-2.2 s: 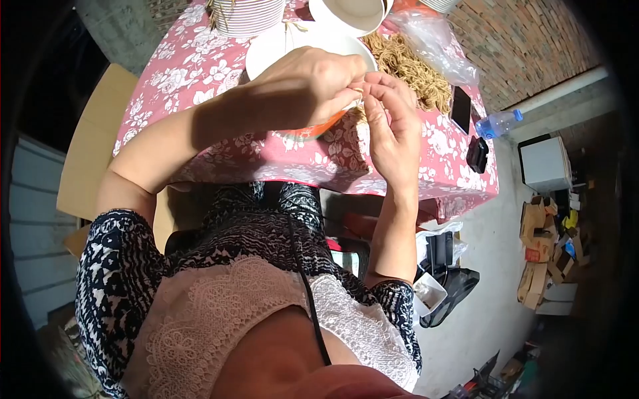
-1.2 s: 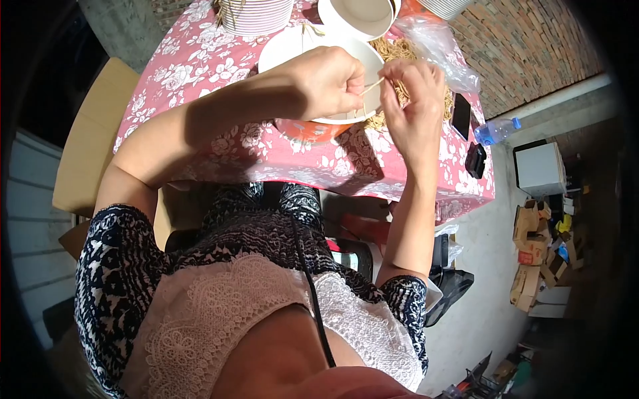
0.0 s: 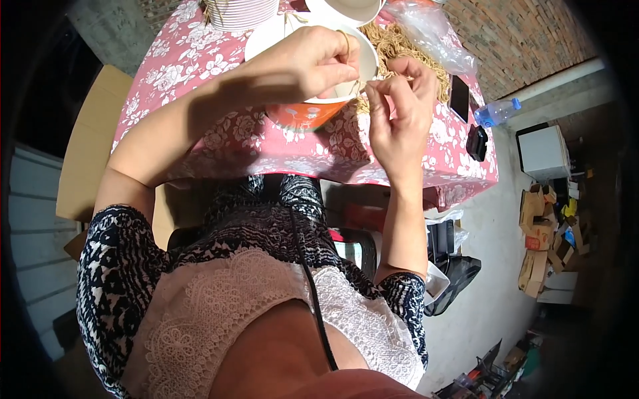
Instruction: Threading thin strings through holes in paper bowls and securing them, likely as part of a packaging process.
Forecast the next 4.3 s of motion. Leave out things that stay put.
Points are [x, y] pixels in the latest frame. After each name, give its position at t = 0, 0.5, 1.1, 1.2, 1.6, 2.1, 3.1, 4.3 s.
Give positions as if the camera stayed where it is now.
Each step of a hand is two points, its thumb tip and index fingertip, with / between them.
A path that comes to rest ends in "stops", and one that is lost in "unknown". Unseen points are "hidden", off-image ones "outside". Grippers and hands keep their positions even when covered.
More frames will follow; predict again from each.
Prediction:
orange paper bowl with white inside: [310, 68] [310, 68] [310, 68] [310, 68] [285, 65] [277, 70] [254, 69] [270, 72]
thin tan string: [355, 80] [350, 81] [307, 92] [306, 90] [303, 73] [290, 95] [273, 71] [283, 74]
left hand: [354, 74]/[346, 78] [359, 61]/[353, 67] [304, 80]/[300, 82] [306, 77]/[302, 80] [289, 75]/[285, 76] [272, 82]/[273, 81] [270, 90]/[251, 101] [260, 91]/[258, 95]
right hand: [371, 96]/[377, 93] [362, 105]/[360, 98] [314, 96]/[319, 89] [312, 93]/[315, 85] [309, 86]/[311, 83] [308, 93]/[310, 92] [291, 93]/[294, 92] [288, 94]/[293, 88]

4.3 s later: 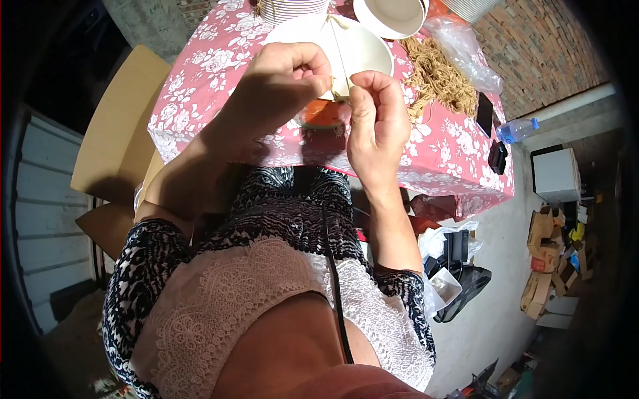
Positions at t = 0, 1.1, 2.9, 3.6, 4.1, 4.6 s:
orange paper bowl with white inside: [329, 68] [214, 38] [173, 65] hidden hidden hidden
orange paper bowl with white inside: [389, 14] [389, 14] [389, 14] [387, 1] [379, 22] [336, 57]
thin tan string: [343, 72] [167, 61] hidden hidden hidden hidden
left hand: [320, 83]/[317, 88] outside/[171, 4] [171, 6]/[162, 23] outside outside [289, 14]/[278, 31]
right hand: [347, 90]/[351, 86] [427, 124]/[425, 116] [407, 129]/[405, 126] [425, 66]/[428, 60] [446, 113]/[443, 111] [407, 118]/[411, 114]

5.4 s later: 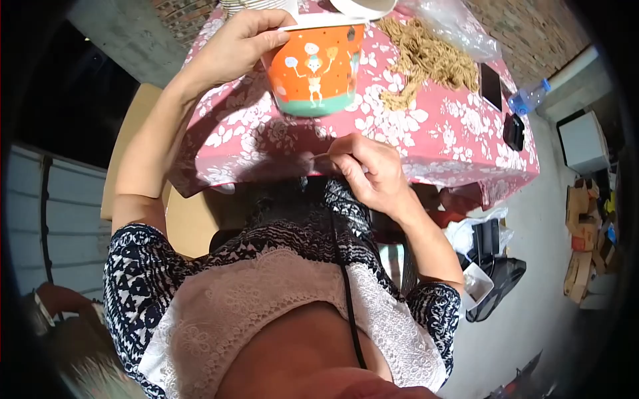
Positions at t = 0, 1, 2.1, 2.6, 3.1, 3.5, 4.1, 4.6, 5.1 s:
orange paper bowl with white inside: [313, 65] [323, 65] [303, 54] stops
thin tan string: [321, 156] [363, 44] [375, 73] [363, 100] [329, 123] [314, 125] [311, 120] [337, 111] [337, 92]
left hand: [290, 37]/[298, 42] [309, 47]/[306, 50] [306, 89]/[315, 67] [342, 103]/[355, 91] [317, 114]/[307, 130] [304, 120]/[294, 137] [297, 121]/[294, 124] [261, 137]/[259, 143] [248, 89]/[245, 99]
right hand: [342, 150]/[339, 145] [343, 49]/[357, 41] [380, 85]/[372, 71] [385, 126]/[364, 126] [343, 137]/[345, 128] [331, 140]/[333, 141] [328, 136]/[334, 139] [356, 117]/[360, 115] [351, 82]/[356, 88]

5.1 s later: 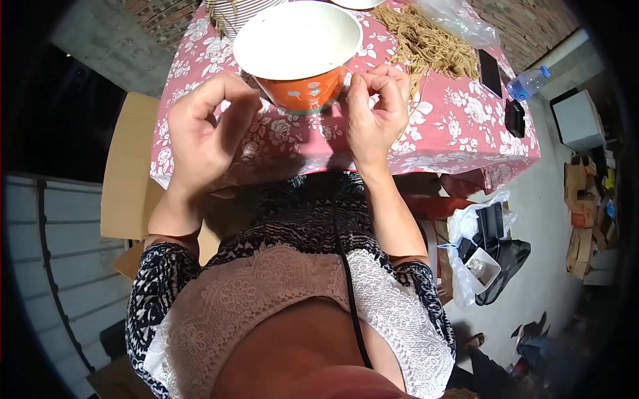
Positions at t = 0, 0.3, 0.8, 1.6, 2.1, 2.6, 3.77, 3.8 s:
thin tan string: [341, 90] [347, 76] [345, 66] [362, 75] [341, 83] [354, 70] [339, 66] [339, 67]
left hand: [254, 96]/[251, 106] [273, 46]/[269, 53] [338, 65]/[337, 66] [339, 68]/[340, 56] [334, 79]/[328, 75] [315, 39]/[318, 27] [330, 63]/[322, 67] [328, 60]/[319, 64]
right hand: [355, 80]/[361, 85] [352, 78]/[358, 83] [346, 72]/[351, 73] [360, 82]/[360, 81] [340, 91]/[343, 88] [358, 74]/[355, 80] [344, 73]/[342, 77] [344, 75]/[342, 79]

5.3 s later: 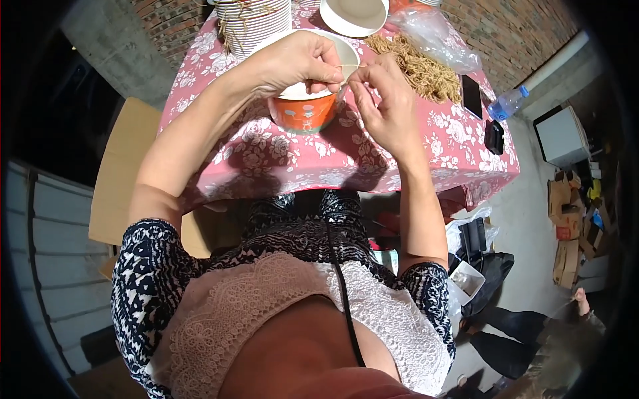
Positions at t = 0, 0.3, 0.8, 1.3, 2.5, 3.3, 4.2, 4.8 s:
orange paper bowl with white inside: [305, 85] [305, 85] [305, 85] [305, 85] [305, 85] [317, 73] [308, 71] [306, 74]
thin tan string: [347, 68] [344, 77] [342, 69] [342, 77] [342, 92] [347, 97] [322, 46] [366, 126]
left hand: [343, 80]/[336, 78] [342, 86]/[337, 80] [331, 70]/[331, 67] [335, 75]/[332, 75] [339, 83]/[336, 76] [324, 72]/[320, 74] [335, 89]/[334, 72] [372, 136]/[372, 121]
right hand: [353, 87]/[357, 84] [355, 83]/[353, 75] [348, 77]/[343, 64] [349, 82]/[353, 76] [350, 85]/[341, 92] [362, 115]/[357, 117] [459, 135]/[444, 139] [407, 101]/[396, 97]

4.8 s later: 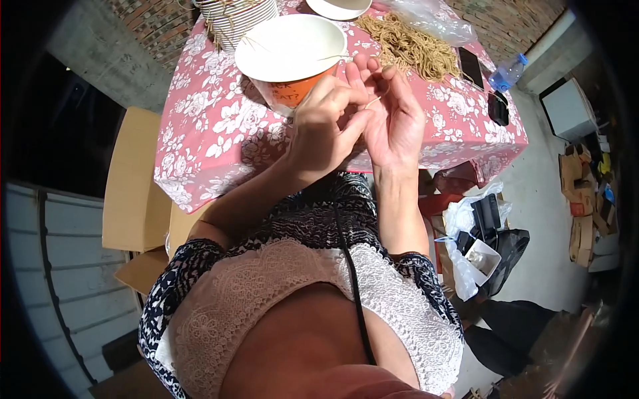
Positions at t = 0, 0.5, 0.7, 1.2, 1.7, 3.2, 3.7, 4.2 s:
orange paper bowl with white inside: [292, 62] [292, 62] [292, 62] [303, 66] [288, 71] [282, 76] stops
thin tan string: [359, 104] [344, 122] [330, 104] [374, 28] [326, 52] [317, 60] [318, 60] [321, 55]
left hand: [366, 113]/[364, 98] [339, 126]/[337, 127] [330, 116]/[328, 115] [277, 71]/[276, 68] [264, 100]/[261, 96] [307, 82]/[311, 85] [304, 73]/[308, 77] [304, 83]/[318, 80]
right hand: [398, 74]/[386, 71] [371, 114]/[371, 93] [345, 125]/[340, 119] [412, 21]/[407, 18] [345, 89]/[344, 85] [327, 89]/[328, 95] [327, 92]/[326, 91] [325, 89]/[326, 89]

